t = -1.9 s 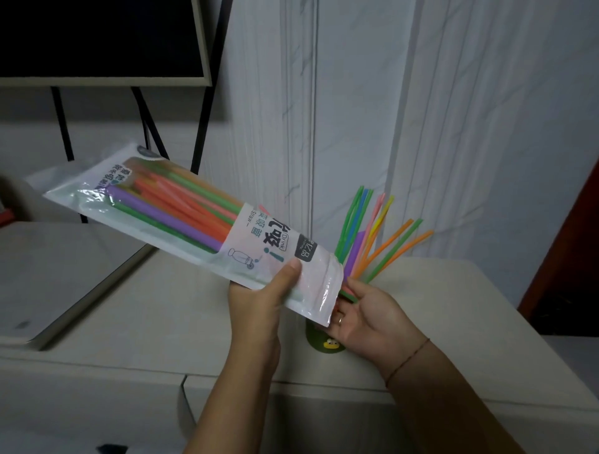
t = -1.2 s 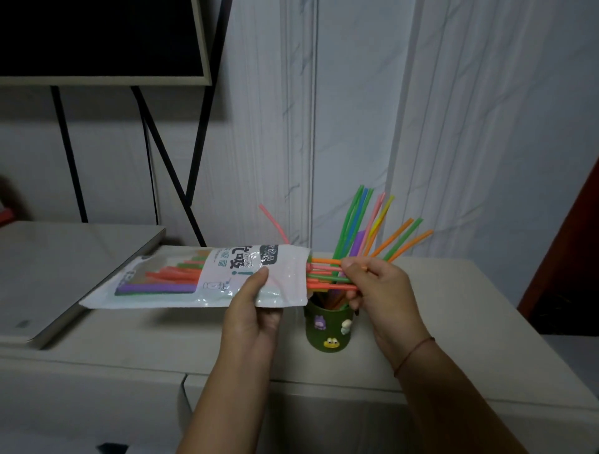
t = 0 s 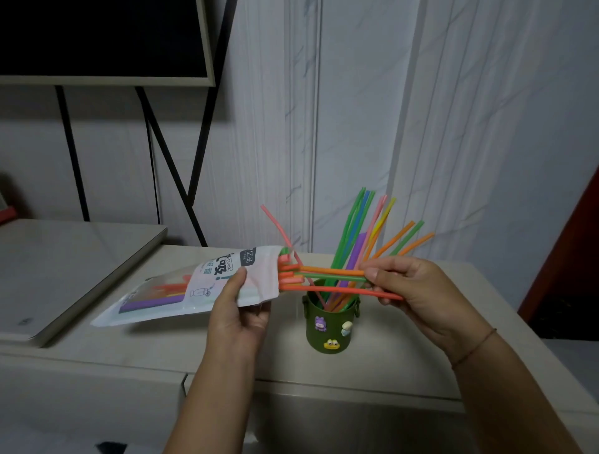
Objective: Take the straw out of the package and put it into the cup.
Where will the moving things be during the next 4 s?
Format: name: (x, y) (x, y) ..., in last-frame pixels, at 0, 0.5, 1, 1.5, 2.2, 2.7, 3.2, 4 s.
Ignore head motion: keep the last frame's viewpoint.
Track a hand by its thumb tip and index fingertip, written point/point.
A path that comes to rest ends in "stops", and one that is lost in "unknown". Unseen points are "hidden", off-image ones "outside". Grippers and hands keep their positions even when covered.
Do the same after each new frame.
plastic straw package: (198, 288) (231, 282) (208, 287) (219, 284) (198, 297) (205, 294) (206, 294) (202, 290)
bunch of orange, green and pink straws: (328, 273) (350, 266) (363, 265) (376, 267) (434, 267) (399, 263) (380, 259) (380, 255)
left hand: (252, 267)/(240, 264) (280, 274)/(268, 266) (260, 270)/(249, 268) (274, 273)/(262, 269) (253, 277)/(242, 276) (262, 278)/(250, 276) stops
right hand: (365, 272)/(357, 270) (360, 261)/(355, 253) (377, 248)/(366, 251) (348, 256)/(341, 256) (433, 248)/(426, 254) (375, 260)/(373, 273) (341, 278)/(343, 273) (381, 268)/(369, 275)

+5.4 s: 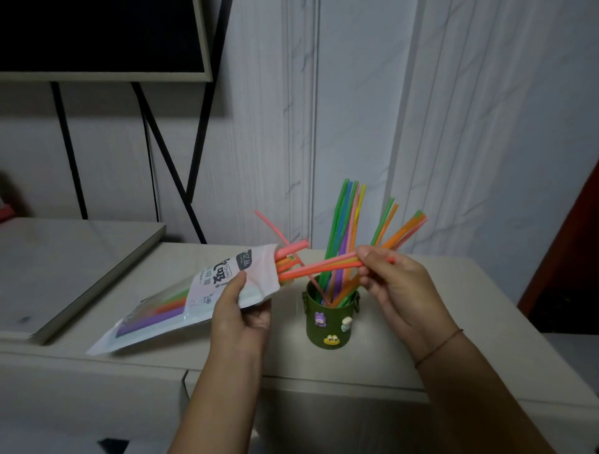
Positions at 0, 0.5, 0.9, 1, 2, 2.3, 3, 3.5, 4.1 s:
plastic straw package: (192, 300) (189, 298) (198, 289) (203, 287) (189, 294) (195, 290) (202, 289) (191, 271) (182, 235)
bunch of pink, red and yellow straws: (323, 266) (345, 265) (374, 259) (379, 260) (406, 257) (384, 262) (365, 254) (365, 261) (380, 251)
left hand: (252, 271)/(239, 265) (250, 269)/(235, 267) (263, 271)/(248, 270) (268, 271)/(252, 268) (253, 273)/(239, 272) (259, 274)/(244, 273) (267, 274)/(250, 273) (268, 267)/(248, 257) (281, 263)/(259, 244)
right hand: (358, 251)/(354, 250) (348, 253)/(344, 257) (345, 254)/(338, 259) (335, 256)/(329, 260) (377, 265)/(373, 270) (364, 260)/(366, 264) (355, 252)/(353, 257) (333, 287)/(335, 305) (323, 268)/(300, 278)

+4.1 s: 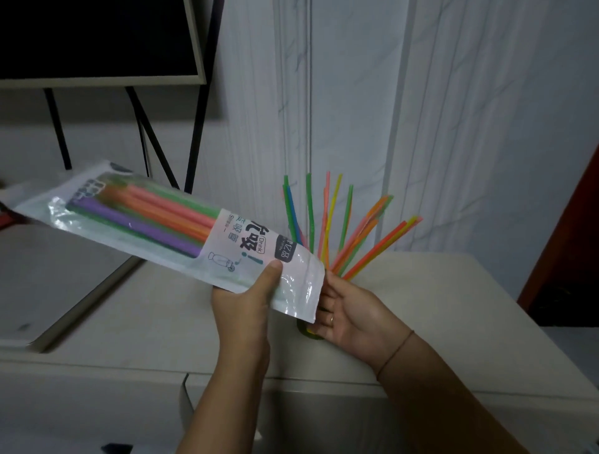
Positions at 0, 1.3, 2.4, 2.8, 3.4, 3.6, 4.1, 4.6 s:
plastic straw package: (178, 239) (168, 298) (170, 314) (159, 316) (147, 322) (150, 321) (167, 315) (180, 311)
bunch of orange, green and red straws: hidden (308, 286) (350, 280) (356, 276) (403, 266) (418, 256) (366, 251) (365, 253)
left hand: (278, 265)/(256, 245) (252, 281)/(232, 272) (246, 290)/(225, 290) (237, 290)/(214, 291) (223, 292)/(202, 294) (227, 294)/(205, 294) (242, 293)/(220, 293) (256, 293)/(233, 292)
right hand: (320, 268)/(298, 279) (317, 281)/(313, 277) (325, 272)/(317, 271) (347, 265)/(341, 269) (371, 260)/(367, 260) (374, 256)/(368, 264) (341, 266)/(344, 270) (343, 268)/(343, 271)

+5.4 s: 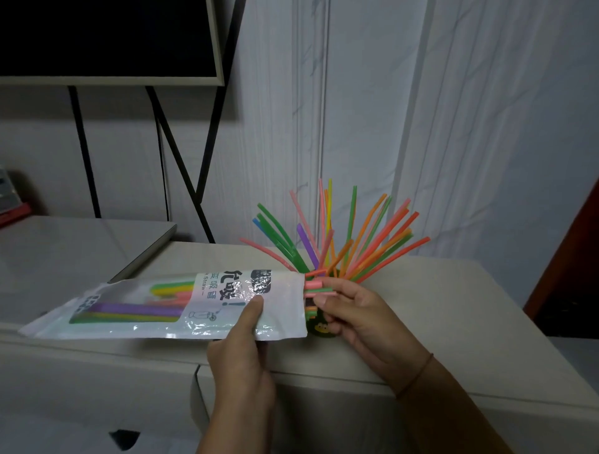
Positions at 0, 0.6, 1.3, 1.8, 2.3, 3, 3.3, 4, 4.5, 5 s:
plastic straw package: (178, 307) (188, 313) (172, 342) (178, 343) (196, 332) (189, 302) (188, 306) (199, 299) (215, 296) (214, 305)
bunch of pink and green straws: (316, 287) (325, 301) (335, 331) (369, 332) (396, 312) (412, 252) (409, 248) (388, 228) (350, 239) (351, 242)
left hand: (262, 297)/(242, 289) (269, 304)/(247, 293) (251, 327)/(232, 320) (249, 327)/(229, 321) (268, 324)/(252, 317) (256, 288)/(236, 290) (251, 291)/(232, 292) (259, 288)/(241, 289) (272, 287)/(258, 285) (271, 289)/(256, 288)
right hand: (312, 300)/(304, 284) (322, 298)/(318, 289) (369, 315)/(360, 311) (360, 319)/(348, 317) (350, 310)/(340, 307) (381, 252)/(376, 251) (381, 249)/(376, 251) (362, 246)/(358, 253) (336, 271)/(337, 271) (339, 277)/(350, 286)

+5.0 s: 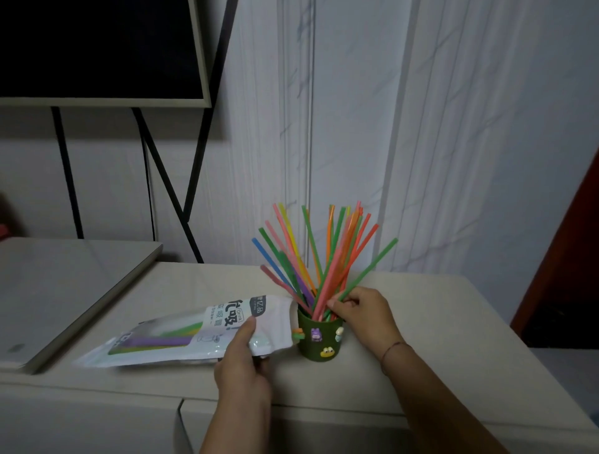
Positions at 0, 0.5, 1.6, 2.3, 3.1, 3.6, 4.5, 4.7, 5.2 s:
plastic straw package: (198, 334) (193, 352) (159, 355) (167, 360) (166, 358) (150, 364) (158, 363) (157, 363) (165, 361)
bunch of pink and green straws: (339, 267) (350, 276) (335, 290) stops
bunch of green and orange straws: (298, 335) (292, 363) (276, 388) (314, 371) (342, 358) (380, 337) (356, 293) (350, 299) (345, 304)
left hand: (259, 315)/(243, 314) (252, 335)/(235, 327) (242, 338)/(225, 330) (239, 334)/(220, 335) (236, 335)/(216, 338) (222, 335)/(205, 333) (228, 335)/(210, 336) stops
right hand: (328, 300)/(339, 311) (344, 310)/(346, 298) (295, 370)/(289, 365) (329, 320)/(321, 319) (327, 317)/(317, 317) (365, 300)/(357, 300) (329, 299)/(331, 301) (326, 299)/(330, 298) (338, 290)/(343, 304)

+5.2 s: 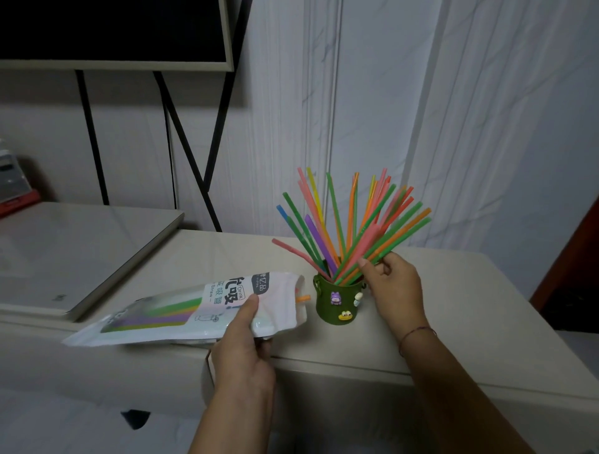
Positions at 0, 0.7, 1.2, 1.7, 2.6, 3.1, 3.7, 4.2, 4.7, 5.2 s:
plastic straw package: (197, 312) (167, 268) (167, 286) (181, 308) (190, 309) (207, 305) (202, 309) stops
bunch of yellow, pink and orange straws: hidden hidden (313, 315) (312, 299) (357, 275) (371, 277) (427, 261) (393, 256) (380, 253) (371, 250)
left hand: (257, 294)/(238, 294) (267, 285)/(230, 273) (259, 290)/(231, 283) (246, 293)/(231, 289) (253, 292)/(238, 288) (271, 297)/(254, 288) (265, 298)/(247, 291) (269, 299)/(252, 293) stops
right hand: (360, 255)/(365, 268) (320, 290)/(297, 293) (308, 294)/(292, 295) (334, 290)/(326, 286) (351, 267)/(344, 271) (338, 272)/(330, 275) (410, 252)/(405, 257) (369, 259)/(366, 271) (373, 253)/(375, 258) (365, 263)/(364, 266)

